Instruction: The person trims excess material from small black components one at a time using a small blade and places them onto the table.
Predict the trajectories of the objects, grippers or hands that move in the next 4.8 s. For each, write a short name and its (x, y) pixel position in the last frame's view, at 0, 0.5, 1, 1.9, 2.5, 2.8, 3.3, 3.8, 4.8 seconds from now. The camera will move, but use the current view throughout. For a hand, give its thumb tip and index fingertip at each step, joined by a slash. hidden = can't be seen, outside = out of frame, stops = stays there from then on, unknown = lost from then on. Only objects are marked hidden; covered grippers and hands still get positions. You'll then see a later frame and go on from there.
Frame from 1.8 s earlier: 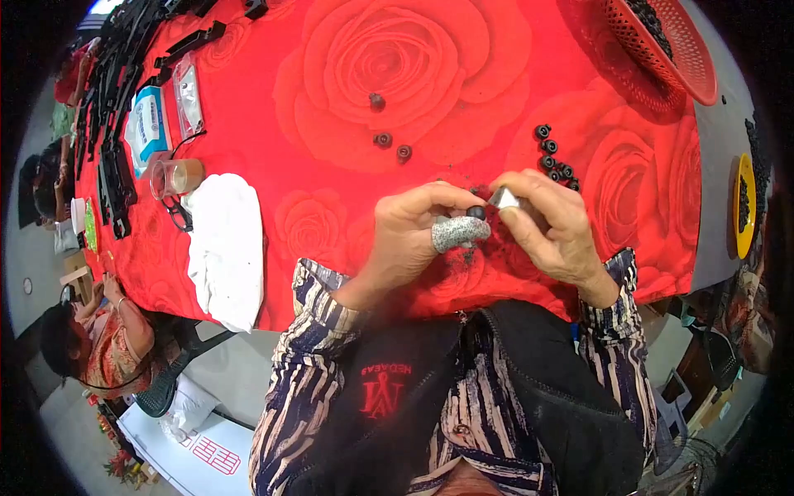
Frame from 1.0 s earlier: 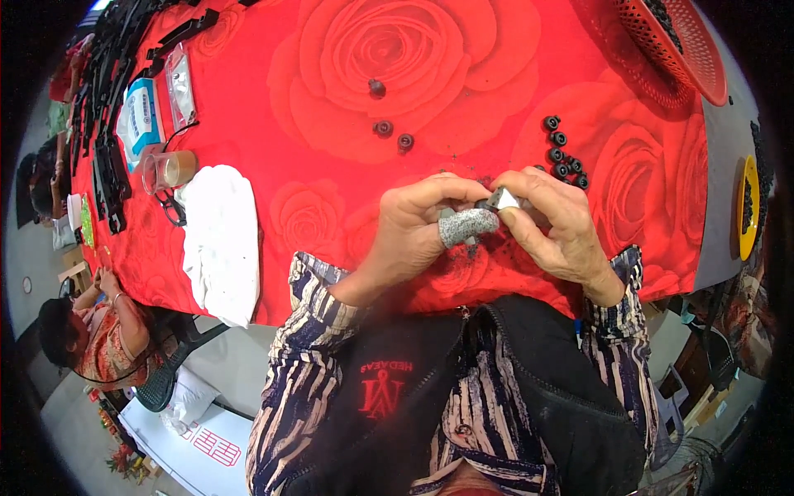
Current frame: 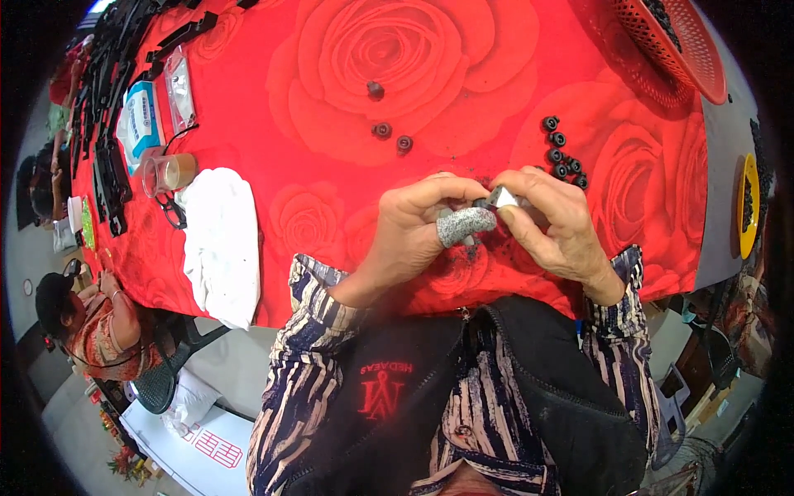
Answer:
small metal trimming blade: (501, 197) (499, 198) (497, 201) (500, 238) (515, 199) (504, 197) (502, 201) stops
left hand: (485, 224)/(488, 197) (481, 223)/(484, 197) (480, 219)/(484, 197) (471, 211)/(482, 202) (480, 232)/(480, 201) (482, 235)/(482, 203) (484, 234)/(485, 204) (483, 231)/(486, 203) (481, 219)/(483, 200)
right hand: (507, 212)/(499, 185) (503, 211)/(495, 184) (501, 212)/(495, 188) (497, 231)/(485, 199) (517, 220)/(500, 182) (507, 211)/(497, 179) (506, 214)/(495, 186) (505, 213)/(495, 187) (502, 211)/(491, 192)

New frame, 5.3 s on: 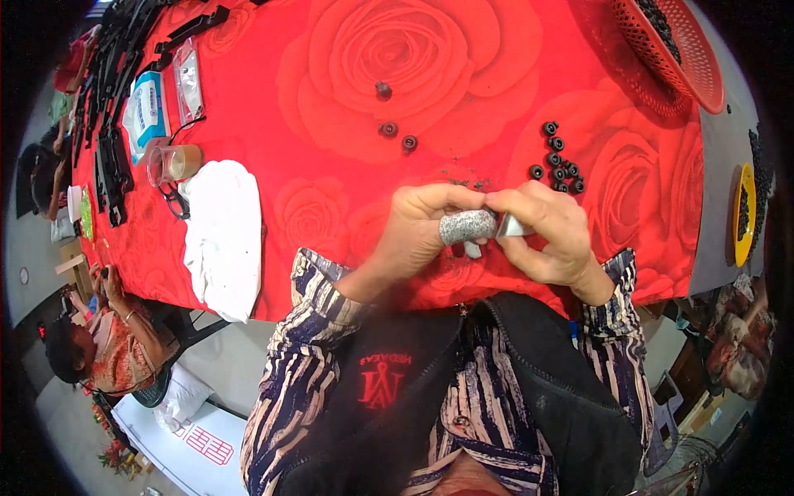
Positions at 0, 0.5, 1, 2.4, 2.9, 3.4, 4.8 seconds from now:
small metal trimming blade: (510, 227) (506, 235) (499, 221) (570, 130) (560, 146) (556, 142) (562, 123)
left hand: (478, 218)/(486, 202) (476, 210)/(491, 201) (423, 145)/(420, 132) (405, 137)/(400, 121) (383, 137)/(344, 98) (370, 162)/(359, 147) (320, 289)/(313, 279)
right hand: (502, 229)/(494, 200) (492, 229)/(499, 205) (497, 215)/(498, 200) (557, 132)/(567, 114) (548, 142)/(557, 127) (547, 141)/(552, 123) (549, 120)/(553, 110)

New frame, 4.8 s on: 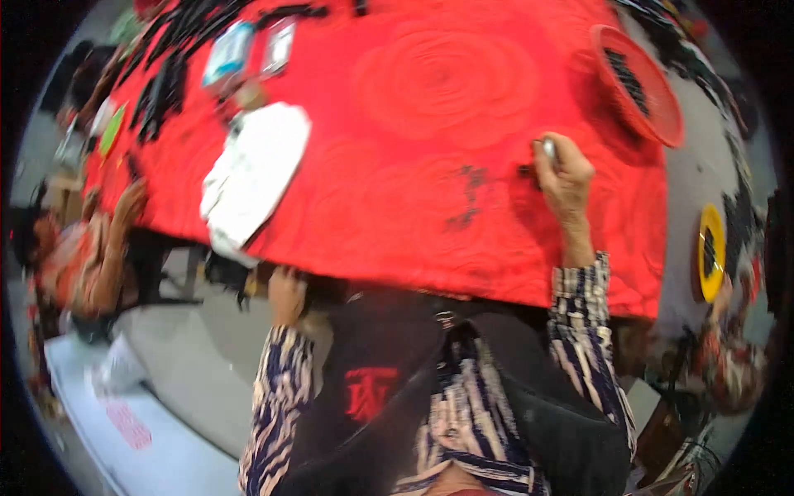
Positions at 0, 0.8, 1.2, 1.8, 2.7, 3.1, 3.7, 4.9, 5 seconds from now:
small metal trimming blade: (548, 150) (550, 149) (510, 156) (506, 180) (491, 214) (492, 221) (493, 179) (492, 187) (491, 188)
small black round component: (524, 171) (524, 171) (502, 166) (465, 159) hidden hidden (471, 181) stops
left hand: (301, 278)/(297, 267) (507, 171)/(504, 153) (492, 154)/(491, 146) (447, 156)/(455, 152) (463, 191)/(471, 189) (464, 194)/(474, 188) (466, 203)/(473, 182) (472, 205)/(478, 183) (472, 205)/(477, 183)
right hand: (539, 147)/(543, 140) (544, 147)/(550, 139) (507, 159)/(517, 155) (485, 180)/(489, 151) (472, 206)/(475, 175) (471, 211)/(480, 175) (497, 193)/(491, 165) (493, 198)/(489, 172) (493, 200)/(490, 173)

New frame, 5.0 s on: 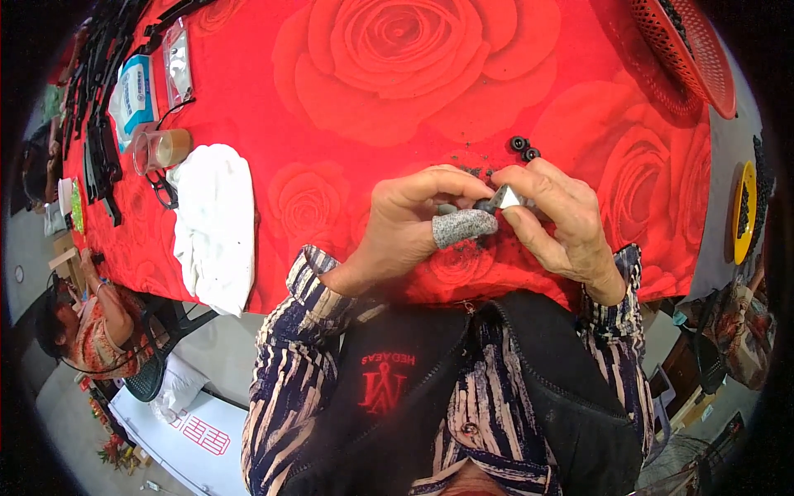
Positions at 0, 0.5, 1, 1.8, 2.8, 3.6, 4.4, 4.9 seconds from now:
small metal trimming blade: (507, 197) (504, 198) (505, 203) (506, 196) (507, 201) (511, 248) (510, 256) (518, 239)
left hand: (485, 229)/(489, 194) (487, 229)/(490, 194) (489, 221)/(492, 191) (481, 219)/(487, 189) (483, 217)/(490, 190) (477, 208)/(489, 201) (488, 243)/(500, 238) (489, 228)/(498, 245)
right hand: (511, 210)/(505, 179) (511, 210)/(504, 182) (509, 214)/(502, 186) (516, 207)/(505, 178) (509, 213)/(505, 184) (490, 230)/(501, 202) (487, 255)/(488, 225) (491, 246)/(496, 220)

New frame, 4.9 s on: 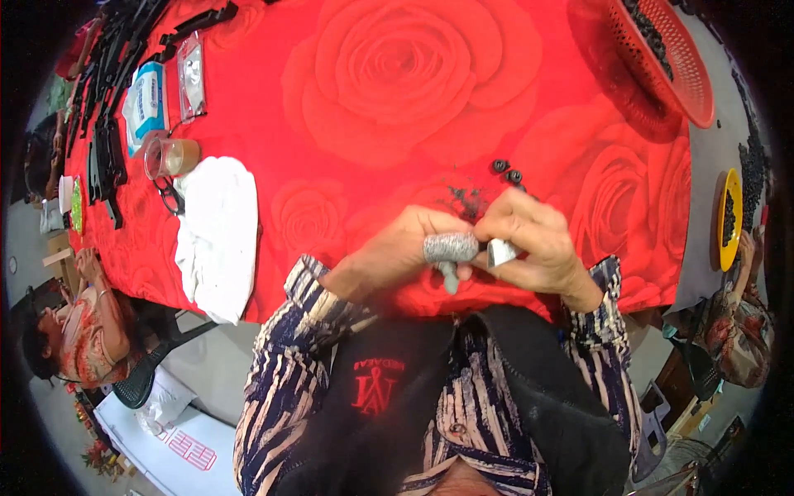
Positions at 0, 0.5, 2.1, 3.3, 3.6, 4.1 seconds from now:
small metal trimming blade: (500, 252) (508, 247) (527, 256) (511, 274) (516, 222) (496, 217)
small black round component: hidden (481, 234) (383, 153) stops
small black round component: (500, 166) (500, 166) (485, 247) (477, 231) stops
left hand: (473, 242)/(481, 258) (471, 221)/(480, 240) (459, 236)/(480, 225) (469, 241)/(481, 232) (469, 237)/(480, 216) (470, 238)/(481, 214)
right hand: (475, 259)/(479, 234) (471, 247)/(482, 220) (481, 256)/(482, 227) (479, 250)/(484, 226) (508, 234)/(502, 205) (497, 228)/(493, 204)

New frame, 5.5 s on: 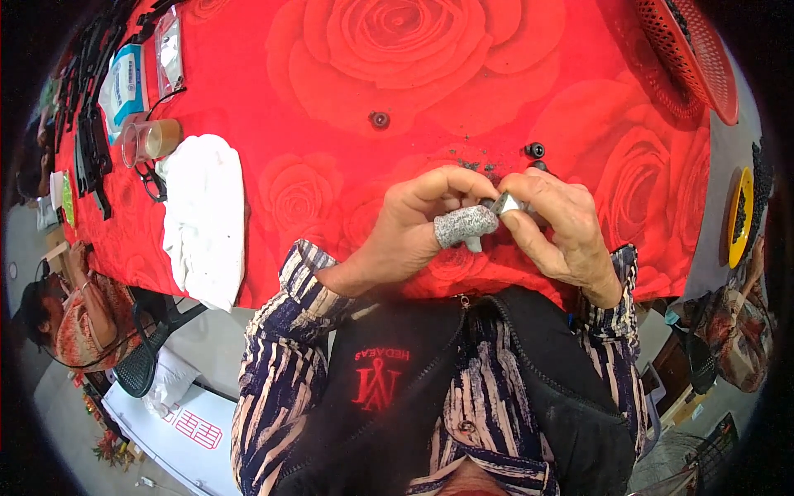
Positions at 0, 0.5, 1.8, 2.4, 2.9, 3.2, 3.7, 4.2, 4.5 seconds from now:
small metal trimming blade: (507, 203) (515, 190) (510, 192) (523, 191) (508, 232) (508, 239) (513, 197) stops
left hand: (486, 225)/(495, 199) (486, 219)/(494, 189) (484, 216)/(493, 191) (480, 207)/(489, 180) (477, 204)/(492, 195) (478, 208)/(492, 197) (480, 217)/(491, 193) stops
right hand: (508, 215)/(506, 193) (515, 201)/(512, 180) (510, 206)/(507, 182) (519, 209)/(516, 185) (494, 225)/(495, 189) (492, 228)/(499, 196) (514, 211)/(511, 178) (512, 213)/(508, 183) (515, 206)/(505, 183)

